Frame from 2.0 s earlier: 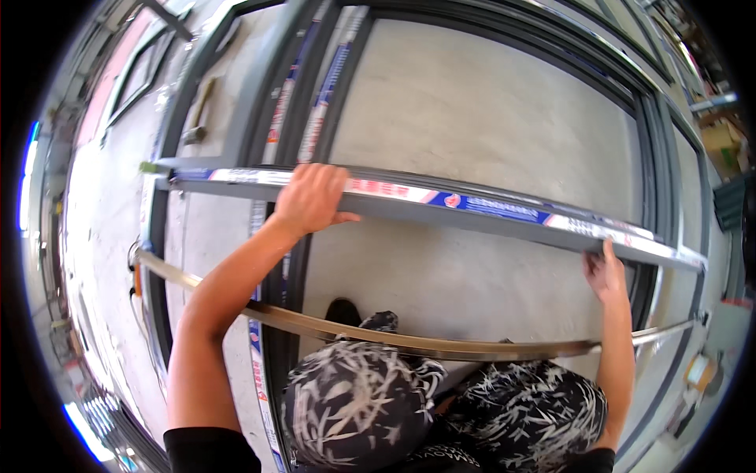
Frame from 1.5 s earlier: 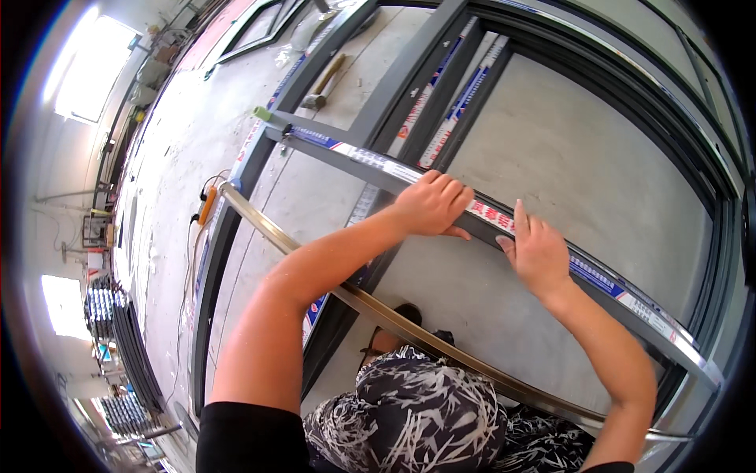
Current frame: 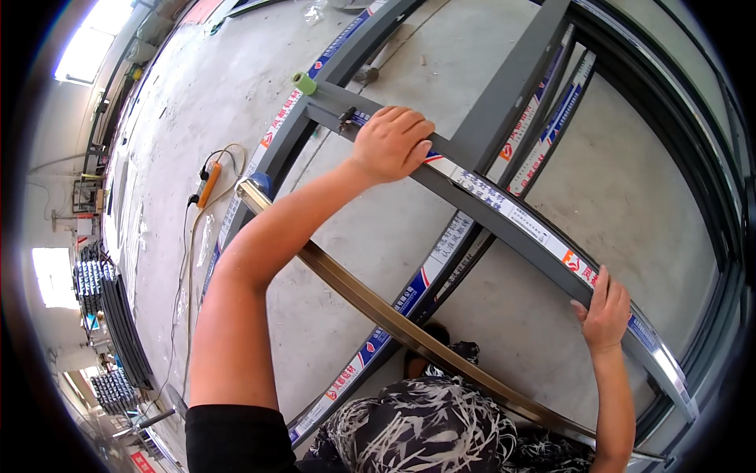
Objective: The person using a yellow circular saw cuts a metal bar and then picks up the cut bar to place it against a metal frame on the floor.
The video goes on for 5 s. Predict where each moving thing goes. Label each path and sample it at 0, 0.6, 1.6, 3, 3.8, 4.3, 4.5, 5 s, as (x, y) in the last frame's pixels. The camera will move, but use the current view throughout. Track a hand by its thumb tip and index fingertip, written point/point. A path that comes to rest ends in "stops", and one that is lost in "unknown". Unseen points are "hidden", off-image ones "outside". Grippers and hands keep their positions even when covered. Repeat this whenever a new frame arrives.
long dark gray aluminum strip: (579, 290) (575, 289) (622, 337) (631, 342) (653, 367) (643, 357) (643, 357) (648, 362)
left hand: (426, 141)/(430, 128) (339, 114)/(349, 121) (335, 106)/(346, 119) (538, 273)/(544, 226) (606, 339)/(621, 305) (599, 329)/(613, 296) (591, 322)/(611, 290) (629, 353)/(653, 335)
right hand: (570, 300)/(606, 264) (570, 296)/(604, 263) (558, 284)/(590, 256) (617, 344)/(650, 324) (613, 339)/(639, 329) (641, 366)/(666, 349) (652, 377)/(675, 364) (648, 376)/(665, 367)

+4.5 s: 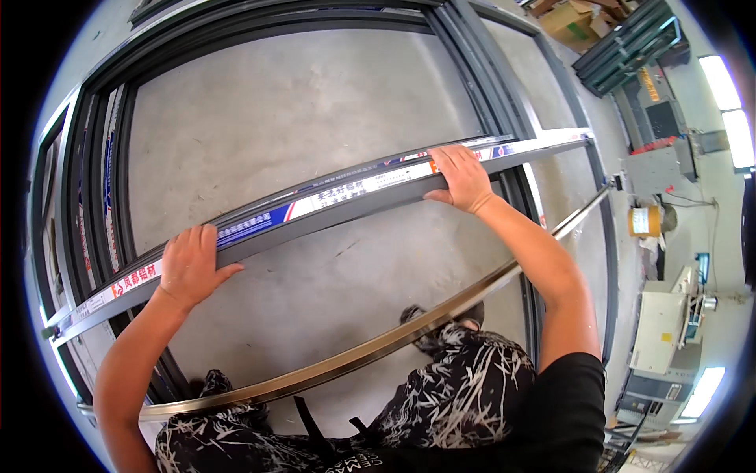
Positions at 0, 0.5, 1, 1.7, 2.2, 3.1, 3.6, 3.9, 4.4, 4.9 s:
long dark gray aluminum strip: (348, 210) (378, 200) (399, 194) (401, 194) (416, 189) (359, 205) (359, 200) (389, 197) (483, 169) (497, 165)
left hand: (236, 269)/(208, 235) (337, 225)/(331, 183) (395, 189)/(372, 170) (443, 187)/(431, 157) (448, 185)/(423, 155) (486, 179)/(462, 154) (484, 174)/(462, 154) (456, 183)/(438, 161) (433, 195)/(408, 162) (433, 195)/(406, 162)
right hand: (420, 196)/(430, 153) (407, 204)/(422, 170) (425, 195)/(435, 162) (464, 181)/(476, 157) (486, 173)/(499, 152) (492, 173)/(501, 143) (539, 153)/(540, 152) (565, 152)/(560, 158) (575, 144)/(569, 144) (578, 139)/(569, 142)

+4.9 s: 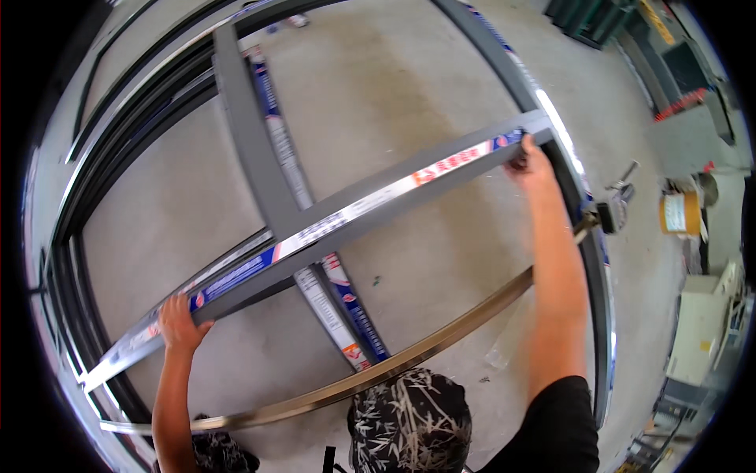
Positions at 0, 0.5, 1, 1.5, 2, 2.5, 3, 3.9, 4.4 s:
long dark gray aluminum strip: (154, 346) (149, 349) (155, 343) (163, 342) (163, 345) (156, 345) (170, 341) (173, 342) (175, 350)
left hand: (214, 320)/(182, 295) (219, 318)/(186, 293) (229, 315)/(195, 287) (221, 313)/(188, 285) (196, 307)/(183, 280) (197, 333)/(182, 309) (168, 368)/(159, 366) (170, 359)/(163, 356) (178, 358)/(170, 353)
right hand: (526, 132)/(514, 140) (479, 154)/(466, 162) (485, 153)/(477, 159) (456, 165)/(448, 169) (402, 188)/(405, 189) (413, 173)/(418, 171) (443, 170)/(444, 172) (385, 213)/(399, 212) (297, 310)/(261, 294)

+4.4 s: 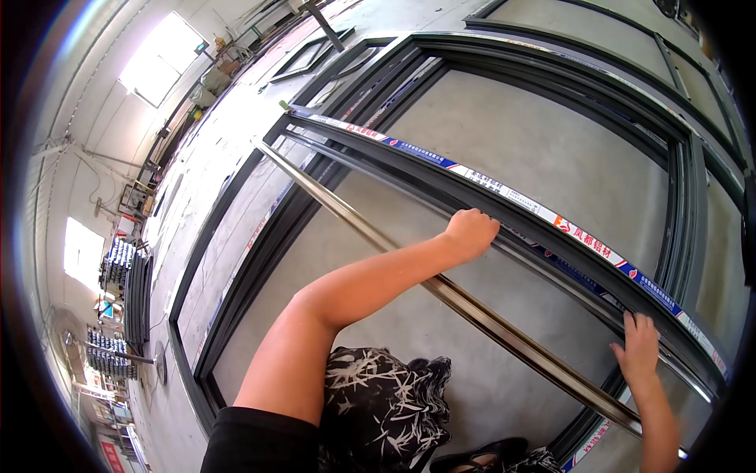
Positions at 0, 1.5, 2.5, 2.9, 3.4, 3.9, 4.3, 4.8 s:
long dark gray aluminum strip: (502, 242) (504, 227) (436, 198) (372, 179) (333, 176) (336, 178) (312, 160) (313, 155)
left hand: (483, 246)/(482, 233) (471, 183)/(491, 197) (499, 209)/(512, 229) (363, 149)/(373, 157) (323, 154)/(343, 167) (335, 175)/(363, 196) (314, 163)/(342, 179) (322, 160)/(347, 174)
right hand: (620, 346)/(630, 313) (652, 373)/(667, 363) (590, 332)/(595, 284) (612, 402)/(620, 370) (514, 449)/(519, 394) (446, 399)/(451, 335) (475, 392)/(467, 366) (468, 396)/(462, 376)

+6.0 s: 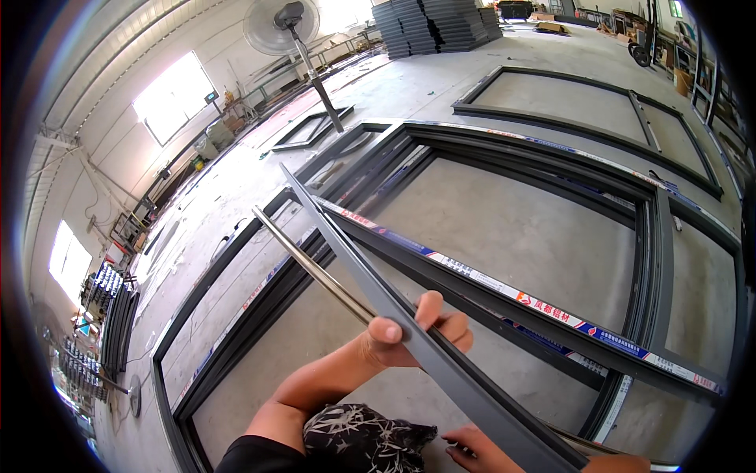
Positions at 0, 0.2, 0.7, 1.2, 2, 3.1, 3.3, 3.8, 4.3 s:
long dark gray aluminum strip: (372, 290) (381, 293) (400, 282) (441, 295) (472, 334) (401, 287) (407, 290) (425, 291) (496, 338)
left hand: (392, 328)/(413, 331) (397, 347)/(487, 286) (416, 346)/(488, 303) (487, 341)/(527, 311) (486, 336)/(494, 347) (456, 337)/(463, 320) (484, 355)/(491, 339) (424, 299)/(428, 286) (443, 324)/(457, 308)
right hand: (447, 452)/(445, 441) (454, 451)/(453, 437) (462, 448)/(460, 436) (463, 457)/(464, 437) (497, 398)/(508, 369) (601, 415)/(610, 388) (581, 408)/(588, 376) (620, 395)/(626, 375) (573, 393)/(578, 373)

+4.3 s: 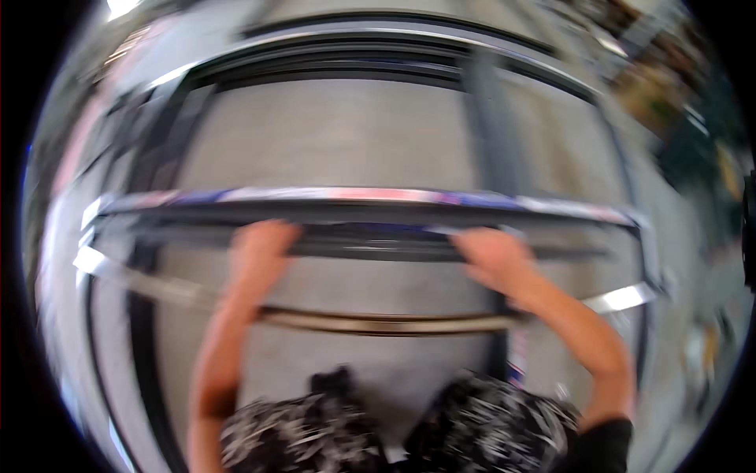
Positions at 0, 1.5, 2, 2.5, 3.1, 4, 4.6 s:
long dark gray aluminum strip: (348, 245) (388, 233) (413, 222) (394, 211) (373, 206) (365, 207) (357, 204)
left hand: (286, 257)/(292, 232) (347, 252)/(354, 226) (359, 241)/(375, 214) (367, 227)/(381, 208) (378, 214)/(383, 210) (444, 221)/(448, 182) (511, 220)/(492, 196)
right hand: (467, 265)/(461, 244) (578, 236)/(585, 225) (572, 217)/(567, 220) (570, 215)/(570, 217) (570, 212)/(570, 218) (573, 207)/(565, 212) (573, 207)/(565, 213)

